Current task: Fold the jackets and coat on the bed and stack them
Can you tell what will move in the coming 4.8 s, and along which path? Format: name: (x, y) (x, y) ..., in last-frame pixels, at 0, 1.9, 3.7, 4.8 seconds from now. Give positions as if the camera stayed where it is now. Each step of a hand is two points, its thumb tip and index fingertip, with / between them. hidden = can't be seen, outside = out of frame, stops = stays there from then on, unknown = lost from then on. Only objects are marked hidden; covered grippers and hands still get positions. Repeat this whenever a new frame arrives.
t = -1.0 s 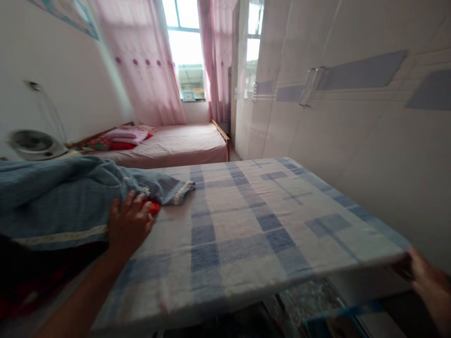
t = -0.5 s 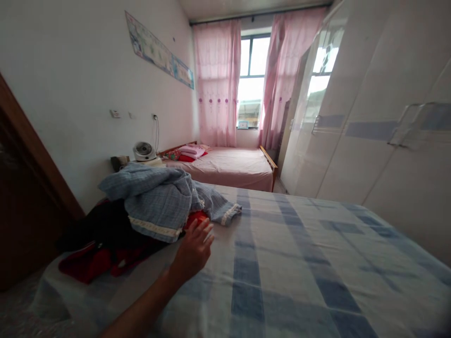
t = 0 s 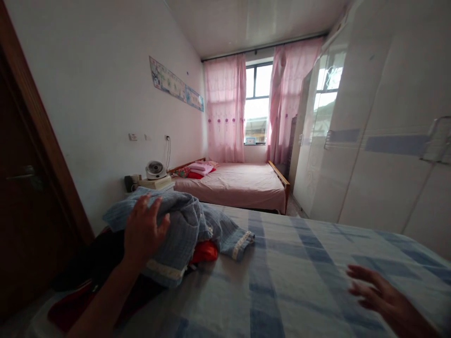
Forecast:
light blue tweed jacket with white trim: (178, 228) (274, 300) (273, 286) (301, 266)
right hand: (337, 275)/(333, 267) outside (372, 262)/(372, 267) (382, 210)/(378, 208)

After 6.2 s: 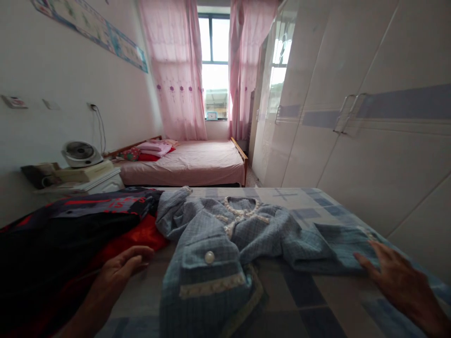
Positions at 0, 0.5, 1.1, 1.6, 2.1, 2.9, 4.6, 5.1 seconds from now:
light blue tweed jacket with white trim: (229, 246) (232, 242) (224, 235) (224, 229) (252, 259) (245, 250) (239, 256) (241, 248)
left hand: (149, 254)/(154, 254) (202, 259)/(208, 255) (177, 256)/(177, 256) (165, 232)/(174, 234) (171, 259)/(174, 256) unknown
right hand: (347, 258)/(348, 244) (301, 205)/(301, 202) (266, 238)/(266, 235) unknown

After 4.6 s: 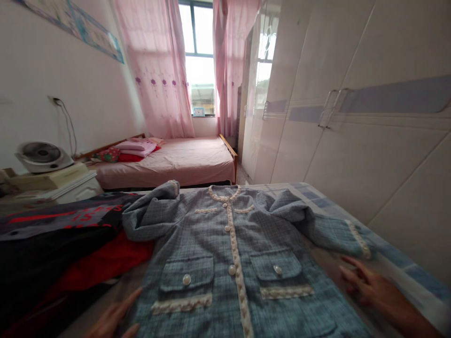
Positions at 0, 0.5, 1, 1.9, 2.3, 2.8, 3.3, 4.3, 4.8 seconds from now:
light blue tweed jacket with white trim: (231, 258) (233, 249) (230, 243) (223, 246) (223, 245) (223, 245) (219, 242) (219, 256) (226, 248)
right hand: (338, 269)/(331, 260) (355, 219)/(356, 221) (262, 227)/(247, 209) (275, 212)/(274, 210) (270, 206)/(271, 196) (259, 220)/(261, 209) (259, 220)/(261, 209) (263, 219)/(262, 211) unknown

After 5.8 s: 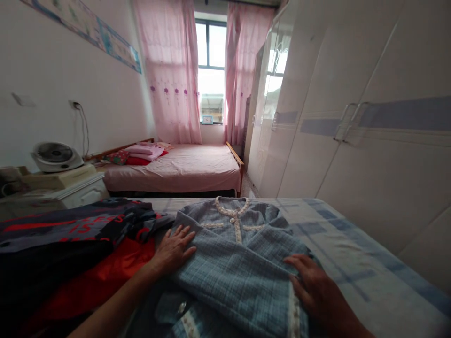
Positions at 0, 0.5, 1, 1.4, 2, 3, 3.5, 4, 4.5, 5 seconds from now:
light blue tweed jacket with white trim: (233, 272) (233, 272) (233, 272) (233, 272) (238, 251) outside outside outside outside outside
left hand: (195, 247)/(196, 234) (263, 325)/(270, 292) (259, 315)/(271, 302) (219, 229)/(222, 221) unknown
right hand: (292, 275)/(283, 263) (290, 217)/(280, 213) (281, 213)/(277, 205) (278, 210)/(278, 204) (266, 205)/(268, 203) outside (246, 323)/(239, 283) (283, 308)/(277, 274) outside/(229, 301) (250, 310)/(246, 272)

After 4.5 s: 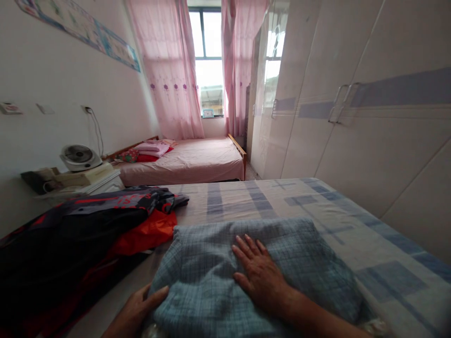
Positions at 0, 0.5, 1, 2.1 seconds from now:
light blue tweed jacket with white trim: (250, 277) (252, 271) (288, 261) (298, 267)
left hand: (168, 281)/(170, 283) (186, 261)/(191, 243) (325, 252)/(329, 242) (307, 259)/(305, 239)
right hand: (238, 270)/(234, 242) (249, 247)/(247, 227) unknown

